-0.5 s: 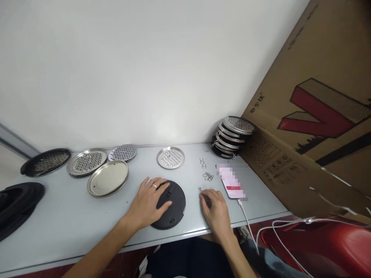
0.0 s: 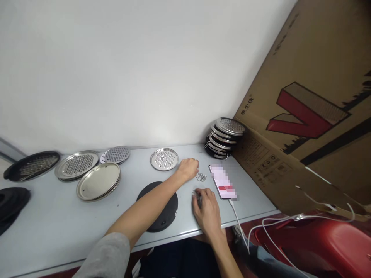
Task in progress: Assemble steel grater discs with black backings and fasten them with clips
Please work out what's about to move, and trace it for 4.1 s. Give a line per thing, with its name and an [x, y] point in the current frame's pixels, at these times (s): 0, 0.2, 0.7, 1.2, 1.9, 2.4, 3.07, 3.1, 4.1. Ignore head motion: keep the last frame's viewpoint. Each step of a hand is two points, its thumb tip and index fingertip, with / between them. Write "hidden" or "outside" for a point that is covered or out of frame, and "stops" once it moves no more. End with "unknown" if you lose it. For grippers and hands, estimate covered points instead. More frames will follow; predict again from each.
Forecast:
small metal clip: [194, 192] [192, 193] [194, 195] [180, 211] [175, 224] [172, 235] [172, 240] [172, 240] [172, 234]
small metal ring hook: hidden [195, 163] [183, 190] [172, 216] [174, 234] [172, 232] [168, 242] [168, 242] [169, 235]
left hand: [200, 170]/[199, 164] [199, 172]/[197, 166] [178, 186]/[179, 192] [166, 215]/[169, 217] [168, 234]/[172, 238] [167, 238]/[168, 248] [162, 237]/[165, 242] [162, 237]/[165, 242] [163, 235]/[166, 240]
right hand: [197, 195]/[195, 192] [196, 195]/[194, 196] [194, 195]/[194, 203] [180, 214]/[176, 219] [172, 224]/[176, 230] [171, 230]/[176, 237] [173, 236]/[168, 239] [173, 236]/[168, 239] [172, 234]/[169, 236]

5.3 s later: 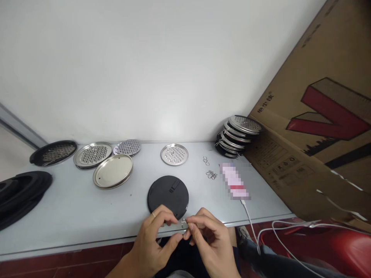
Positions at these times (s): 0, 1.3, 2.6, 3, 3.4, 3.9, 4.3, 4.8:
small metal clip: [184, 222] [179, 220] [183, 188] [180, 179] stops
small metal ring hook: [182, 223] [175, 223] [179, 187] [176, 177] hidden hidden hidden hidden
left hand: [177, 231]/[177, 228] [172, 229]/[172, 228] [175, 191]/[178, 188] [174, 196]/[176, 182] [173, 195]/[176, 181] [173, 187]/[179, 176] stops
right hand: [189, 224]/[183, 223] [180, 216]/[182, 220] [185, 190]/[181, 191] [184, 180]/[181, 182] [182, 179]/[177, 179] [183, 180]/[176, 177] stops

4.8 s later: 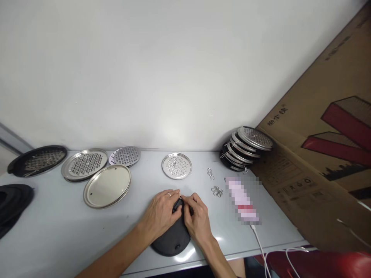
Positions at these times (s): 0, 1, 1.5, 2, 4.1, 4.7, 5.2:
steel grater disc with black backing: [170, 225] [170, 226] [169, 230] [213, 210] [267, 138] stops
small metal clip: [181, 197] [185, 199] [187, 203] hidden hidden hidden hidden
left hand: [177, 205]/[182, 195] [179, 206]/[184, 202] [179, 203]/[185, 198] [163, 197]/[167, 197] unknown
right hand: [187, 202]/[177, 197] [189, 199]/[186, 196] [171, 277]/[174, 227] [227, 223]/[224, 217] [174, 196]/[176, 181] [174, 196]/[175, 184] [174, 196]/[176, 185]

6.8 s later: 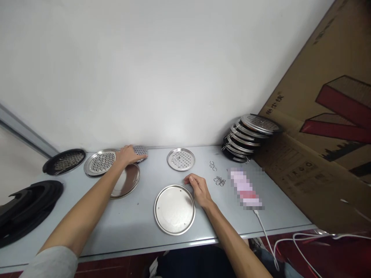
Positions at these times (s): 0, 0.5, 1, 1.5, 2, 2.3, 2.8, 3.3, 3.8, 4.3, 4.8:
flat perforated steel insert: [136, 154] [137, 154] [166, 215] [175, 210] [176, 208] [178, 211] stops
left hand: [147, 156]/[133, 148] [148, 158]/[135, 148] [163, 237]/[172, 192] [172, 231]/[183, 191] [170, 228]/[178, 193] [172, 228]/[180, 197] [174, 228]/[183, 196] [178, 229]/[183, 197] [178, 229]/[182, 198] [180, 232]/[184, 195] [132, 187]/[130, 173]

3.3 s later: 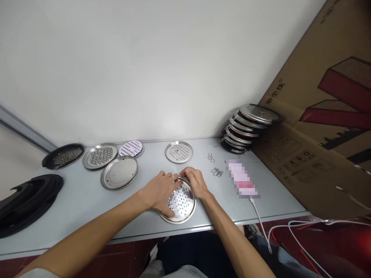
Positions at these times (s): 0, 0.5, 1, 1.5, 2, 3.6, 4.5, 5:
rimmed steel grater disc: [100, 155] [100, 155] [100, 155] [100, 155] [100, 155] [100, 155] [131, 165] [164, 175]
left hand: [175, 217]/[180, 187] [175, 217]/[179, 188] [177, 219]/[181, 186] [129, 179]/[127, 166] [122, 185]/[125, 185] [94, 159]/[84, 164] unknown
right hand: [185, 169]/[181, 178] [185, 169]/[181, 179] [185, 168]/[181, 178] [185, 169]/[181, 180] [185, 169]/[181, 180] [185, 169]/[181, 180] [184, 169]/[181, 180] [198, 175]/[184, 182]

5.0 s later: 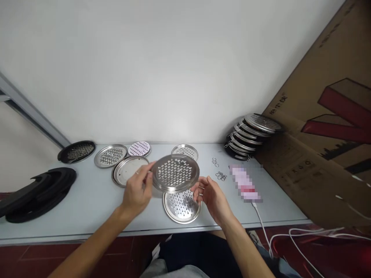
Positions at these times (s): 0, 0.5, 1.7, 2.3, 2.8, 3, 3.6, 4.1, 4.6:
plain steel plate: [182, 203] [184, 203] [187, 216] [189, 211] [198, 198] [199, 200] [200, 200] [218, 197] [189, 205]
rimmed steel grater disc: [175, 173] [184, 199] [187, 212] [189, 208] [198, 195] [199, 197] [201, 197] [219, 195] [189, 202]
black plastic backing: [24, 192] [24, 192] [24, 192] [24, 192] [33, 195] [38, 190] [72, 171] [182, 209] [181, 208]
left hand: [149, 172]/[154, 162] [162, 201]/[169, 196] [179, 197]/[181, 197] [183, 209]/[184, 206] [78, 179]/[55, 175] [67, 184]/[43, 185] [76, 179]/[69, 176] [153, 209]/[167, 212] [170, 229]/[167, 190]
right hand: [206, 175]/[192, 181] [191, 197]/[195, 181] [198, 202]/[193, 197] [202, 198]/[196, 192] [210, 191]/[205, 186] [210, 192]/[205, 187] [212, 193]/[207, 186] [231, 192]/[227, 188] [199, 195]/[201, 188]

